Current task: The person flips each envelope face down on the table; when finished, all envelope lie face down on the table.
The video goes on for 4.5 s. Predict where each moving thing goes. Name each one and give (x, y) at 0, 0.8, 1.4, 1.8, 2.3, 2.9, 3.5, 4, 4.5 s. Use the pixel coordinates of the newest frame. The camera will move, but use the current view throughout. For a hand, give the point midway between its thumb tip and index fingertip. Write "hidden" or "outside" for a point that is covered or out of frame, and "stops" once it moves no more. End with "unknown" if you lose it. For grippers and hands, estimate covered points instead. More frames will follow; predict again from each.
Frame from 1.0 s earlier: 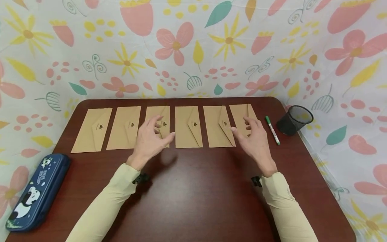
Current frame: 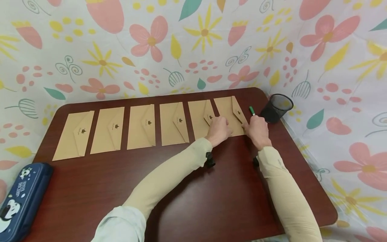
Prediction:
brown paper envelope: (231, 116) (232, 115) (233, 112) (234, 111) (234, 109) (230, 104) (229, 104) (232, 106) (234, 114)
left hand: (233, 130) (238, 133) (242, 130) (246, 128) (249, 120) (249, 118) (241, 117) (237, 121) (235, 127)
right hand: (254, 128) (254, 129) (261, 122) (255, 115) (255, 116) (246, 119) (243, 119) (251, 117) (253, 123)

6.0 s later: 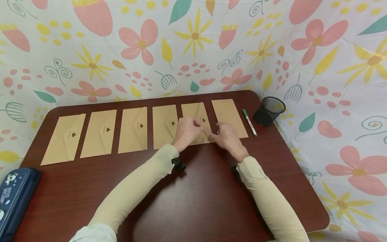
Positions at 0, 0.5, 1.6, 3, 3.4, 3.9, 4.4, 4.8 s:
brown paper envelope: (197, 123) (197, 123) (200, 118) (202, 116) (203, 114) (196, 109) stops
left hand: (208, 129) (199, 132) (200, 130) (202, 130) (210, 127) (212, 121) (206, 123) (203, 124)
right hand: (219, 131) (217, 137) (224, 132) (219, 126) (218, 124) (208, 125) (206, 126) (215, 122)

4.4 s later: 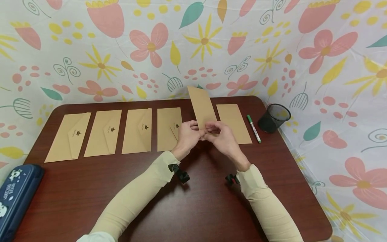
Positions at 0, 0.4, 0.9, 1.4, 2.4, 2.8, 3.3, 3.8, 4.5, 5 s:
brown paper envelope: (203, 111) (203, 114) (204, 119) (205, 124) stops
left hand: (211, 127) (208, 128) (206, 131) (199, 139) (202, 137) (197, 127) (176, 129) (166, 132) (165, 133) (168, 132)
right hand: (211, 130) (220, 126) (221, 129) (220, 131) (220, 134) (205, 134) (188, 143) (185, 145) (194, 142) (196, 140)

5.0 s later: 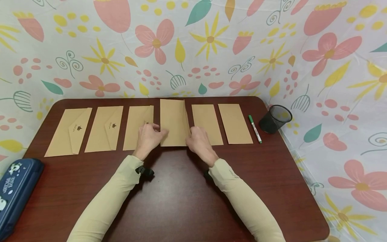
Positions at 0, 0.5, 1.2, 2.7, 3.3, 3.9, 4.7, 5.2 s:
brown paper envelope: (175, 123) (176, 122) (176, 119) (174, 117) (171, 113) (172, 114) (175, 120) (176, 125)
left hand: (170, 130) (174, 130) (176, 129) (185, 123) (179, 128) (174, 128) (173, 133) (169, 137)
right hand: (198, 139) (199, 138) (192, 130) (184, 127) (176, 132) (187, 128) (191, 127) (190, 132)

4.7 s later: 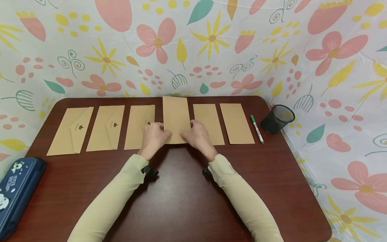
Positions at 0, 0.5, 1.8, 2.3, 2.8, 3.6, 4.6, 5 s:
left hand: (174, 132) (170, 137) (154, 127) (143, 130) (138, 130) (136, 130) (140, 128) (141, 128)
right hand: (192, 126) (191, 132) (163, 134) (155, 140) (157, 142) (165, 138) (159, 129) (160, 129)

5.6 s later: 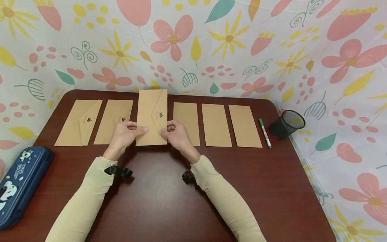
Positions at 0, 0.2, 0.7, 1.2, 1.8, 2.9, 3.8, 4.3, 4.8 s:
brown paper envelope: (152, 117) (153, 117) (152, 113) (148, 109) (144, 107) (148, 116) (153, 122) stops
left hand: (150, 127) (151, 127) (158, 123) (158, 121) (153, 124) (148, 126) (148, 126) (147, 130) (141, 121)
right hand: (167, 130) (167, 129) (164, 127) (157, 127) (153, 126) (166, 125) (168, 135) (168, 136) (160, 127)

